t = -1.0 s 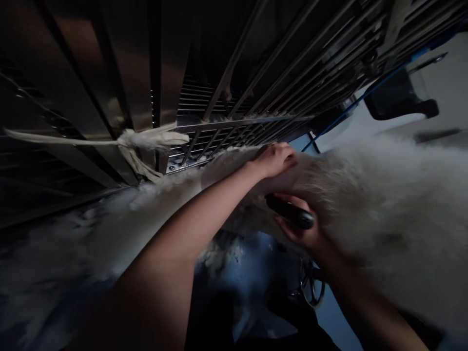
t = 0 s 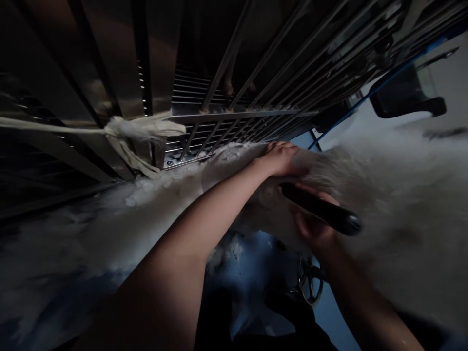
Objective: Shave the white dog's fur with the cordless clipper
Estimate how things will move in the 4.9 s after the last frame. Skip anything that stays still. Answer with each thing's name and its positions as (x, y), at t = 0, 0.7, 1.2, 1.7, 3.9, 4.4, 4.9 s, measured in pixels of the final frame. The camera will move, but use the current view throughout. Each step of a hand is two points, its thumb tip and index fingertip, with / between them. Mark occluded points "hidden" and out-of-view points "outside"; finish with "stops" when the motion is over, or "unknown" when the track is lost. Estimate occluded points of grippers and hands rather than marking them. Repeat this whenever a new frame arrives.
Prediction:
black and white cordless clipper: (320, 208) (317, 207) (293, 219) (273, 228) (334, 157) (395, 160) (326, 188)
fluffy white dog: (329, 190) (326, 187) (321, 190) (321, 192) (322, 216) (325, 214) (318, 218)
left hand: (301, 171)/(297, 154) (305, 168)/(297, 154) (305, 168)/(296, 155) (309, 171)/(295, 159) (281, 173)/(291, 161) stops

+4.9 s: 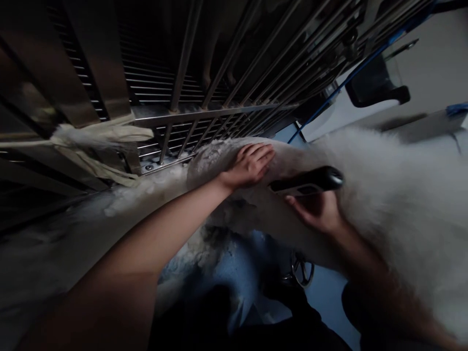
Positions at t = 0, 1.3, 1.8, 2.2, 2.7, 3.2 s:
black and white cordless clipper: (307, 181) (310, 151) (316, 154) (320, 156) (326, 158) (315, 194)
fluffy white dog: (303, 210) (306, 207) (306, 207) (304, 216) (305, 210) (310, 224)
right hand: (287, 193)/(298, 177) (296, 169)/(302, 148) unknown

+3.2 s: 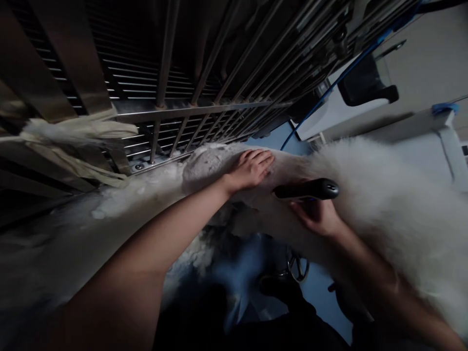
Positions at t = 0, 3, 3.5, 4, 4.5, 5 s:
black and white cordless clipper: (307, 190) (262, 207) (254, 211) (248, 215) (304, 248) (339, 228)
fluffy white dog: (303, 219) (289, 178) (294, 182) (287, 182) (297, 188) (280, 191)
left hand: (268, 169)/(273, 158) (277, 160)/(278, 138) (280, 159)/(278, 142) (283, 160)/(279, 145) (283, 193)/(291, 177) (211, 139)/(214, 141)
right hand: (289, 201)/(293, 184) (256, 205)/(255, 194) unknown

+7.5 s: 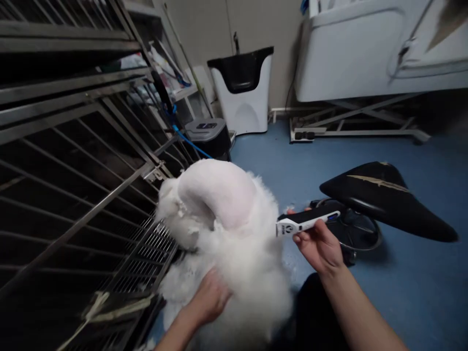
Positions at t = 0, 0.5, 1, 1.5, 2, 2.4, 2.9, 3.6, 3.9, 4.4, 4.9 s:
black and white cordless clipper: (307, 220) (277, 257) (219, 309) (181, 299) (179, 289) (177, 286) (167, 299) (174, 284) (179, 281) (183, 277) (191, 265)
fluffy white dog: (227, 214) (210, 246) (186, 237) (157, 245) (158, 240) (148, 238) (134, 247) (142, 252) (144, 246) stops
left hand: (229, 293)/(235, 293) (171, 297)/(174, 296) (186, 254)/(154, 238) (147, 253)/(116, 242) (155, 244)/(122, 233) (148, 242)/(115, 233) (133, 254)/(100, 242) (135, 246)/(109, 239) (133, 242)/(113, 237) stops
right hand: (316, 215)/(297, 212) (259, 266)/(260, 252) (212, 311)/(207, 299) (172, 304)/(169, 295) (166, 293)/(171, 277) (165, 289)/(166, 276) (154, 307)/(157, 294) (164, 291)/(167, 279) (167, 289)/(171, 277) (171, 280)/(172, 270) (177, 271)/(182, 259)

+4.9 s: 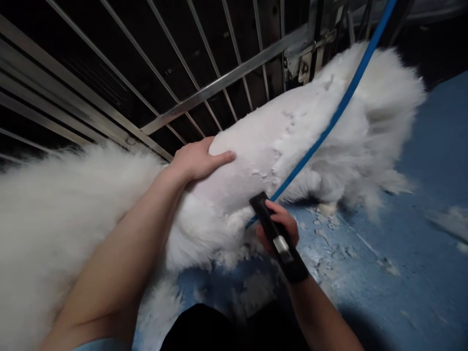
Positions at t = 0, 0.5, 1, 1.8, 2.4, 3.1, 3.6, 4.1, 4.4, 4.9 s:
black and white cordless clipper: (278, 238) (279, 229) (287, 239) (376, 249) (267, 233) (253, 241) (258, 245) (257, 241) (261, 261) (262, 259)
fluffy white dog: (241, 168) (239, 169) (238, 167) (230, 175) (230, 175) (243, 162) stops
blue leash: (339, 112) (339, 112) (339, 112) (333, 102) (266, 59) (250, 110) stops
left hand: (233, 156)/(221, 143) (232, 155)/(220, 145) (230, 149)/(217, 151) (261, 253)/(258, 221) (185, 173)/(182, 166) (244, 188)/(213, 143) (242, 186)/(211, 141) (242, 183)/(212, 140) (239, 180)/(212, 139) (238, 180)/(211, 140)
right hand: (258, 226)/(270, 220) (264, 220)/(271, 214) (262, 224)/(273, 216) (341, 235)/(356, 229) (252, 229)/(261, 219) (244, 234)/(252, 226) (242, 232)/(251, 226) (244, 232)/(250, 227) (246, 242)/(253, 238) (249, 242)/(256, 238)

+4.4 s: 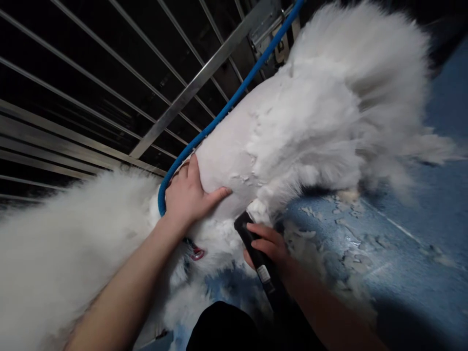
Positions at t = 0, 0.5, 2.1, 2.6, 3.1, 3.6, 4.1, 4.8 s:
black and white cordless clipper: (261, 261) (262, 260) (257, 247) (270, 247) (263, 267) (256, 269) (252, 263) (254, 247)
left hand: (228, 185)/(196, 150) (227, 185)/(195, 151) (230, 180)/(198, 152) (230, 180)/(199, 152) (232, 177)/(200, 151) stops
right hand: (247, 243)/(251, 240) (249, 243)/(253, 240) (244, 242)/(251, 234) (249, 238)/(260, 230) (237, 253)/(249, 241) (233, 260)/(247, 248) (236, 257)/(248, 246) (244, 246)/(247, 235)

